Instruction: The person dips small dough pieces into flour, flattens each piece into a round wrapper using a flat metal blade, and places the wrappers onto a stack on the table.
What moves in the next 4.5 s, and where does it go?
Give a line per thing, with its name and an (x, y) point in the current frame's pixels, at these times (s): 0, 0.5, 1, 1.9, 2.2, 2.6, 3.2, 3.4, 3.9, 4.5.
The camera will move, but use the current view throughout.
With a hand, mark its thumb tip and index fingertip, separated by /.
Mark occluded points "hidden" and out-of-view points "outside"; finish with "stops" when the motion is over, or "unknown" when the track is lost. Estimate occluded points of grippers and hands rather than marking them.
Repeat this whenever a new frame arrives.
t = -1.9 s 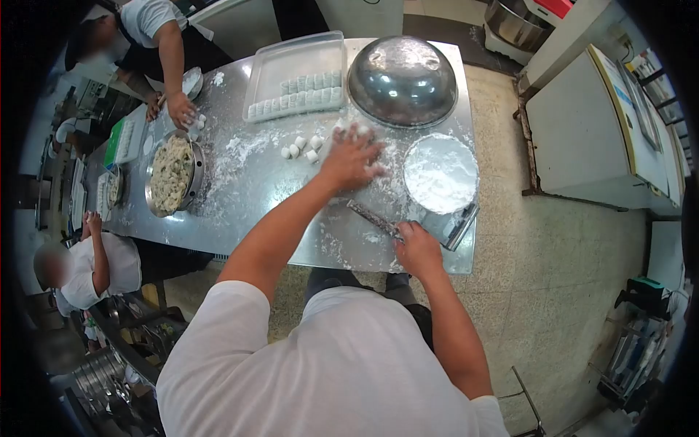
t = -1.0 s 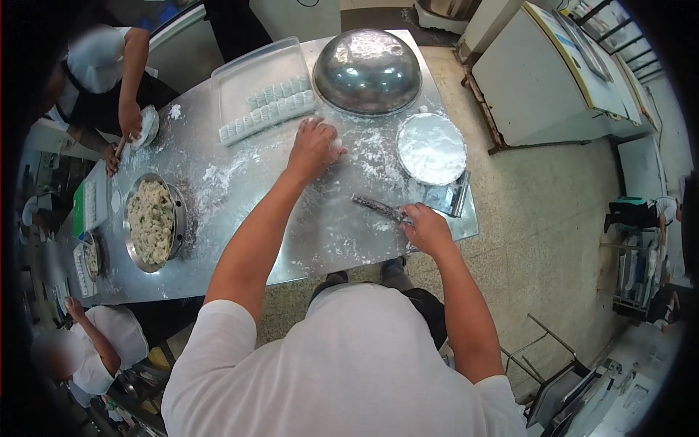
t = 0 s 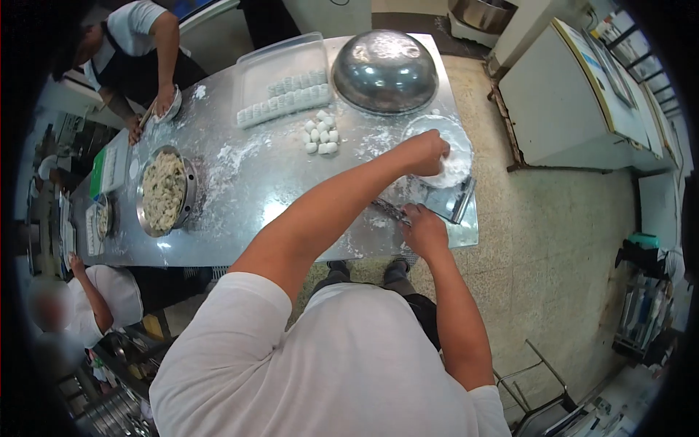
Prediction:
dark rolling pin: (393, 212) (379, 210) (363, 220) (354, 226) (356, 197) (353, 231) (353, 228) (354, 198) (352, 196) (350, 207)
left hand: (433, 159)/(436, 153) (422, 148)/(427, 139) (371, 179)/(373, 159) (340, 205)/(341, 195) (342, 189)/(344, 179) (340, 205)/(343, 194) (339, 206)/(338, 199) (341, 188)/(339, 181) (340, 187)/(339, 183) (337, 192)/(336, 187)
right hand: (403, 222)/(405, 206) (396, 226)/(396, 209) (386, 228)/(380, 212) (375, 231)/(374, 212) (361, 175)/(378, 149) (361, 230)/(371, 201) (360, 225)/(374, 196) (355, 168)/(374, 141) (353, 165)/(371, 138) (351, 188)/(371, 158)

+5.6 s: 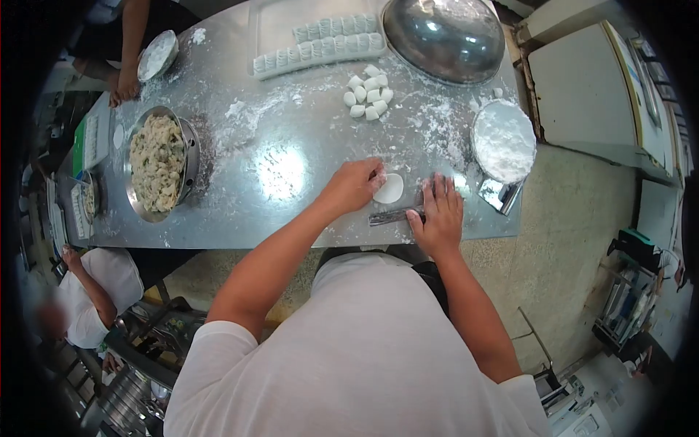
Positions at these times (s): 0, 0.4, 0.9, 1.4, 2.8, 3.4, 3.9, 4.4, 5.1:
dark rolling pin: (400, 215) (399, 202) (398, 207) (399, 214) (396, 207) (398, 222) (397, 222) (395, 220) (397, 182)
left hand: (382, 176)/(378, 167) (385, 169)/(382, 157) (384, 172)/(382, 160) (382, 172)/(382, 160) (379, 172)/(380, 163) (377, 178)/(380, 169) (376, 177)/(377, 174) (377, 180)/(378, 175) (385, 166)/(387, 147)
right hand: (407, 203)/(425, 173) (404, 188)/(424, 155) (405, 197)/(422, 165) (410, 203)/(428, 172) (407, 198)/(422, 168) (408, 214)/(423, 181) (408, 212)/(419, 180) (407, 212)/(421, 180) (401, 149)/(417, 118)

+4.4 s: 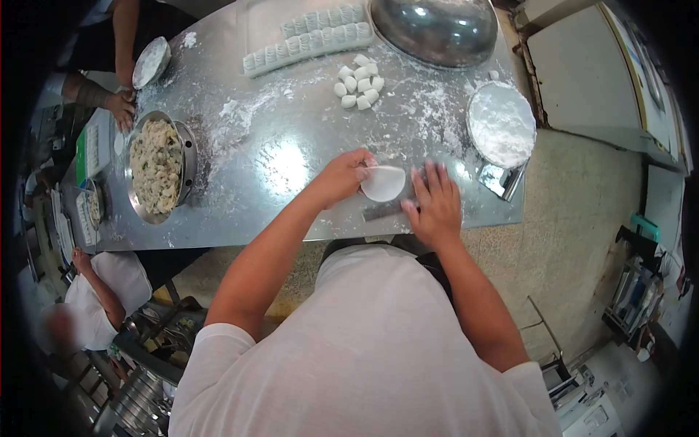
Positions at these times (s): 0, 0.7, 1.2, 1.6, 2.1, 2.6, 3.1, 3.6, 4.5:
dark rolling pin: (393, 210) (392, 171) (390, 172) (398, 198) (398, 198) (406, 197) (403, 197) stops
white dough piece: (382, 184) (382, 176) (380, 178) (294, 165) (257, 154) stops
left hand: (372, 170)/(373, 165) (379, 155)/(380, 136) (375, 161)/(375, 145) (276, 154)/(279, 149) (354, 108)/(354, 89) (500, 118)/(508, 109) (500, 135)/(505, 126) (384, 170)/(387, 154) (383, 150)/(387, 134)
right hand: (405, 201)/(417, 168) (395, 137)/(409, 105) (392, 137)/(406, 105) (412, 191)/(420, 163) (412, 188)/(422, 163) (412, 190)/(423, 166) (414, 192)/(422, 170) (413, 188)/(421, 164) (413, 188)/(422, 164)

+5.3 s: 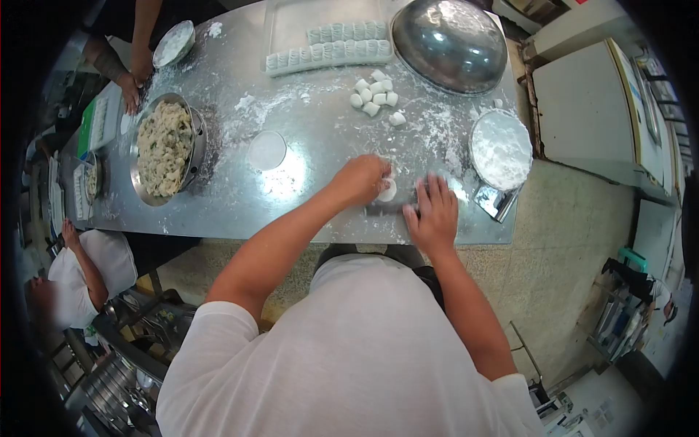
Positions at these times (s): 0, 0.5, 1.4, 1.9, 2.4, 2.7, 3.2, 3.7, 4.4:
dark rolling pin: (396, 209) (396, 210) (397, 187) (395, 190) (395, 194) (393, 187) (394, 185) (392, 184) (391, 206)
white dough piece: (387, 189) (387, 191) (393, 174) (391, 177) (390, 181) (387, 176) (388, 176) (386, 186) (384, 188)
left hand: (386, 181)/(384, 170) (385, 178)/(382, 170) (386, 168)/(384, 159) (386, 168)/(383, 157) (383, 167)/(383, 157) (381, 179)/(378, 168) (381, 176)/(379, 166) (380, 179)/(378, 169) (379, 174)/(379, 160)
right hand: (406, 201)/(421, 172) (405, 202)/(419, 173) (402, 163)/(423, 134) (400, 170)/(421, 141) (401, 174)/(420, 146) (400, 161)/(417, 134) (400, 155)/(419, 126) (397, 158)/(418, 129) (397, 196)/(416, 167)

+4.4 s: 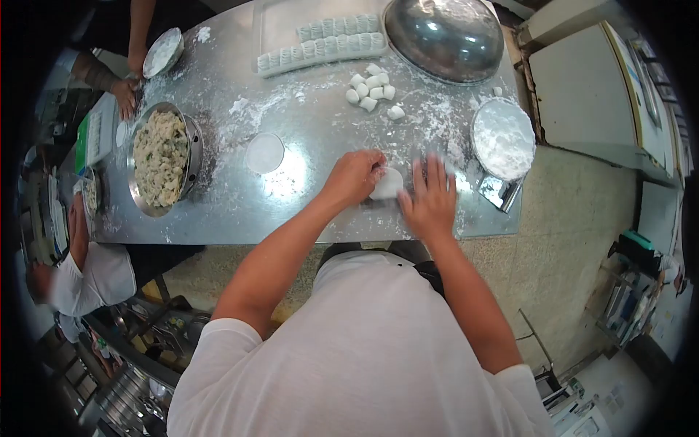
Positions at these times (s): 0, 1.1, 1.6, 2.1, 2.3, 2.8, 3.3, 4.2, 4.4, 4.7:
dark rolling pin: (394, 202) (393, 218) (393, 217) (392, 216) (393, 177) (392, 177) (396, 185) (403, 198) stops
white dough piece: (387, 184) (384, 193) (381, 194) (380, 195) (384, 180) (383, 181) (382, 177) (263, 153) stops
left hand: (381, 170)/(380, 156) (374, 176)/(373, 167) (371, 177)/(371, 168) (372, 182)/(372, 174) (377, 166)/(377, 154) (381, 162)/(377, 148) (376, 162)/(373, 147) (257, 145)/(249, 129) (249, 140)/(242, 128) (351, 104)/(349, 88)
right hand: (400, 191)/(418, 160) (403, 208)/(417, 177) (402, 207)/(416, 177) (402, 205)/(414, 174) (398, 145)/(416, 117) (397, 147)/(413, 116) unknown

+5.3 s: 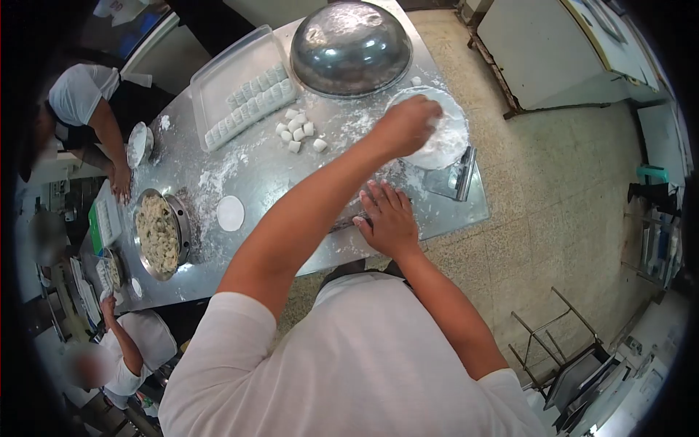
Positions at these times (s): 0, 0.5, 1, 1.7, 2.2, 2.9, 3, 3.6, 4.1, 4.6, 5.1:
dark rolling pin: (353, 222) (351, 222) (357, 212) (346, 220) (346, 221) (344, 215) (341, 195) (338, 196) (336, 195) (339, 207) (340, 213)
white dough piece: (435, 120) hidden hidden hidden hidden (340, 206) (340, 202) stops
left hand: (431, 124)/(436, 111) (418, 139)/(424, 129) (421, 131)/(424, 123) (325, 184)/(319, 159) (351, 172)/(346, 143) (336, 209)/(330, 202) (329, 192)/(323, 186) (325, 189)/(323, 182) (322, 190)/(317, 181) stops
right hand: (359, 216)/(366, 192) (360, 218)/(366, 194) (360, 216)/(365, 193) (362, 214)/(363, 192) (361, 214)/(364, 192) (346, 199)/(354, 166) (336, 165)/(346, 134) (332, 167)/(343, 135) (330, 169)/(341, 135) (339, 186)/(346, 153) (342, 198)/(350, 166)

